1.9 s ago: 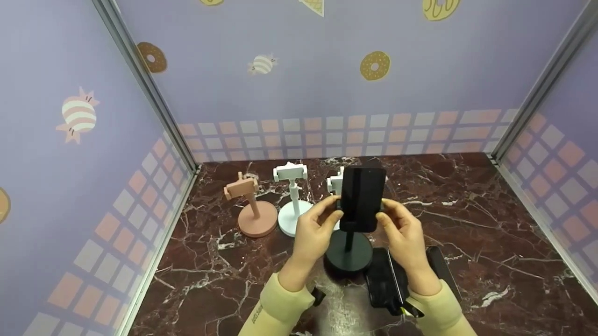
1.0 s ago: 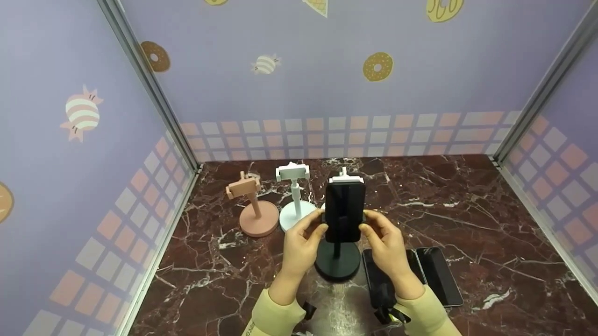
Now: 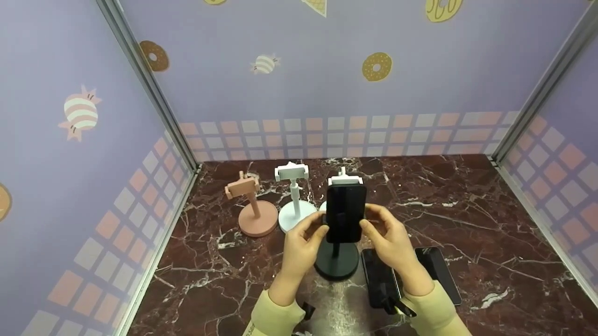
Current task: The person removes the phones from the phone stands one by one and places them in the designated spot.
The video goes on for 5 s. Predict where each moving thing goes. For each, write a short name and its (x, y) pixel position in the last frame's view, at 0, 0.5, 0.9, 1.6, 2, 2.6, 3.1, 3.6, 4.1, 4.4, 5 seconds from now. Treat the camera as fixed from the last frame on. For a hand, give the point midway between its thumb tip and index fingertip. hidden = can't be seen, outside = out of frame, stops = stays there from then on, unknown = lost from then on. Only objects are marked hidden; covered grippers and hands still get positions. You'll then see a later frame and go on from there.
right hand: (357, 210) (355, 187) (334, 181) (315, 185) (318, 190) (323, 188) (326, 188) (327, 191) stops

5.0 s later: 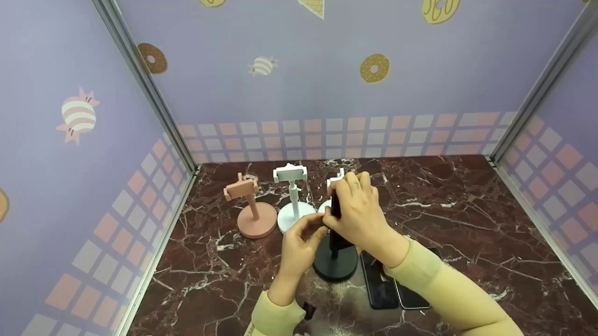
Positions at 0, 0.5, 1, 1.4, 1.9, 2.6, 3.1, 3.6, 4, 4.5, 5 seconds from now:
black smartphone: (343, 217) (342, 218) (341, 219) (341, 219) (343, 219) (357, 208) (374, 201) (381, 203) (389, 207) (399, 218) (408, 224)
right hand: (328, 196) (328, 196) (326, 198) (326, 200) (329, 199) (351, 187) (367, 180) (377, 181) (385, 185) (395, 195) (406, 200)

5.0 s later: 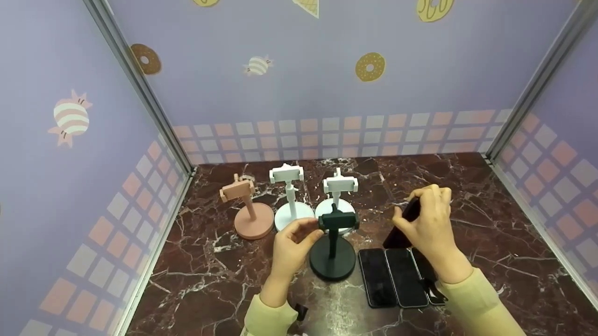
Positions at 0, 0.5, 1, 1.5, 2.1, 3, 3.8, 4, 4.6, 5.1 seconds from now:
black smartphone: (405, 223) (412, 226) (421, 228) (430, 230) (441, 235) (459, 248) (461, 261) (460, 263) (460, 269) (461, 272)
dark green phone stand: (333, 246) (333, 246) (333, 246) (333, 246) (333, 246) (333, 245) (333, 245) (333, 243) (341, 235) (357, 227)
left hand: (318, 223) (316, 225) (316, 223) (321, 221) (330, 225) (333, 225) (333, 225) (333, 224) (342, 215) (359, 208)
right hand: (403, 199) (410, 202) (417, 204) (427, 206) (436, 207) (442, 222) (441, 235) (440, 237) (438, 243) (433, 243)

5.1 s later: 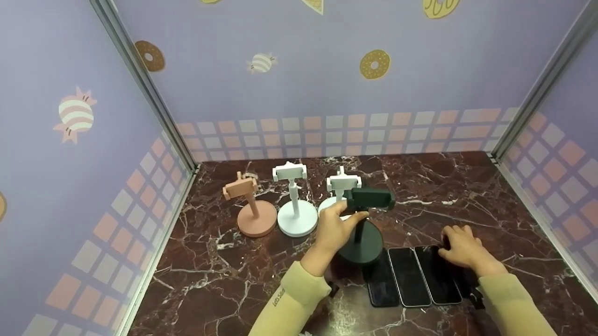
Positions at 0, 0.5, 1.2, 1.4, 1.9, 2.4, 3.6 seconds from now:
dark green phone stand: (361, 226) (378, 218) (390, 207) (392, 208) (390, 204) (387, 203) (384, 202)
left hand: (362, 207) (381, 198) (393, 189) (394, 189) (392, 185) (389, 183) (386, 182)

